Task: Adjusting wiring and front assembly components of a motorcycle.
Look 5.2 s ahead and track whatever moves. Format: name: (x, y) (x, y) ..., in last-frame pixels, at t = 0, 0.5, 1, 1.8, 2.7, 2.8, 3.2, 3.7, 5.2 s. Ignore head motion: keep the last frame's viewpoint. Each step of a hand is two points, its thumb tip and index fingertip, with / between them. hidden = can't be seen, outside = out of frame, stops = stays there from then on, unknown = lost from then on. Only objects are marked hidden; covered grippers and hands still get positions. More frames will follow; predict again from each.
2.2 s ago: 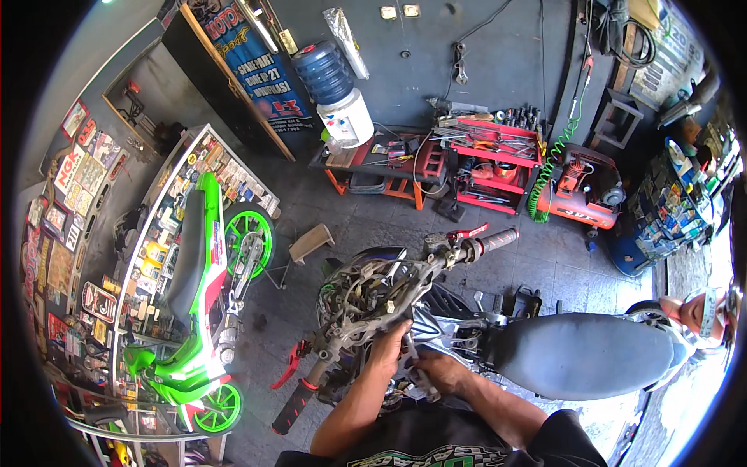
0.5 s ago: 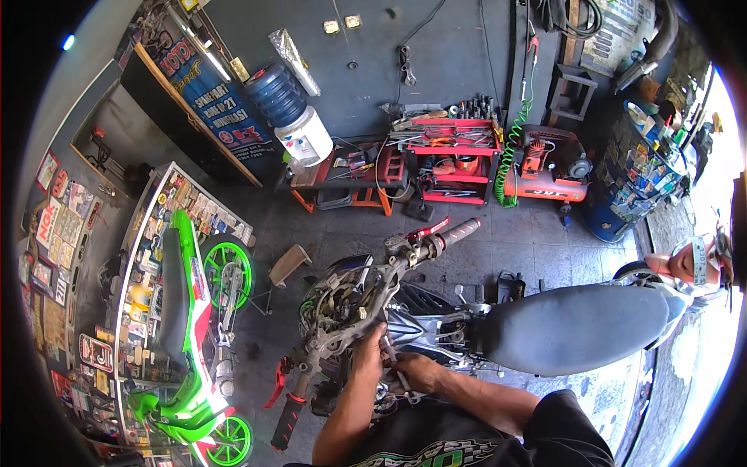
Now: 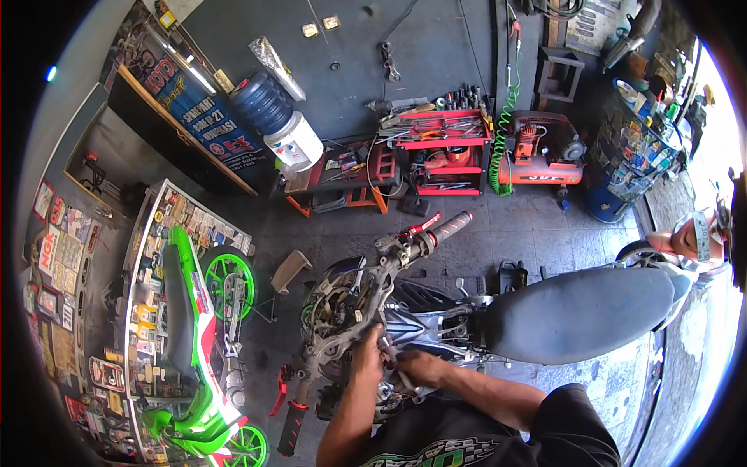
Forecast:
metal ratchet wrench: (399, 369) (414, 360) (410, 336) (385, 371) (405, 333) (405, 342) (403, 343) (391, 362) (387, 367)
right hand: (394, 360)/(389, 364) (406, 352)/(406, 358) (415, 339)/(418, 343) (385, 368)/(380, 372) (415, 339)/(415, 335) (414, 348)/(416, 344) (408, 349)/(409, 351) (398, 369)/(395, 372) (388, 377)/(386, 378)

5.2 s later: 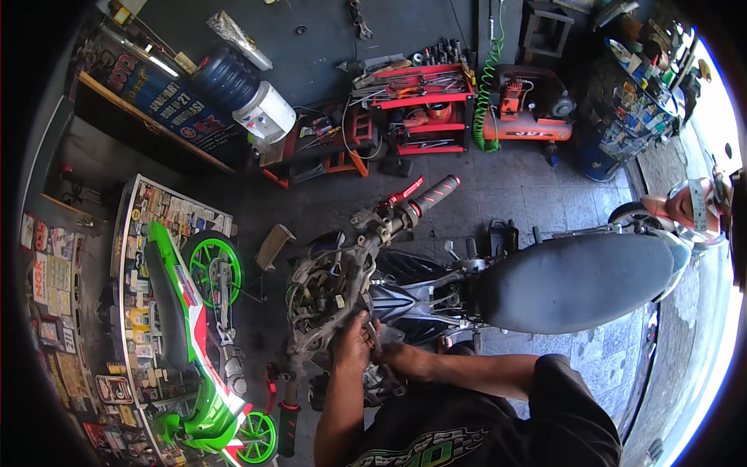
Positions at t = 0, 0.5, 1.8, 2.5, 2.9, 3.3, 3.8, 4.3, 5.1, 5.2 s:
metal ratchet wrench: (378, 349) (390, 332) (395, 328) (396, 312) (384, 343) (391, 331) (393, 308) (385, 348) (385, 348) (393, 324)
right hand: (380, 360)/(378, 360) (393, 350)/(391, 346) (399, 335)/(405, 339) (405, 315)/(411, 309) (386, 353)/(380, 353) (395, 348)/(396, 345) (405, 303)/(410, 297) (384, 359)/(382, 364) (385, 354)/(389, 365) (403, 325)/(406, 331)

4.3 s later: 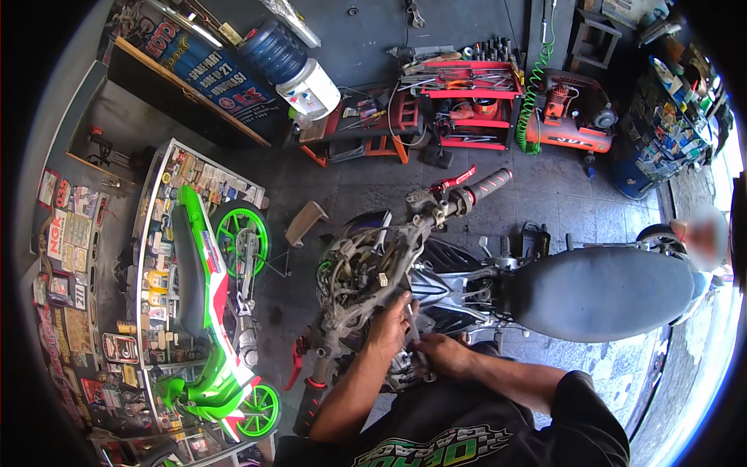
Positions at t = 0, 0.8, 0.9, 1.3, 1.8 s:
metal ratchet wrench: (416, 334) (416, 334) (426, 311) (419, 321) (426, 299)
right hand: (412, 345)/(409, 350) (414, 341)/(415, 352) (435, 313)/(437, 320) (425, 335)/(428, 336) (435, 296)/(452, 292)

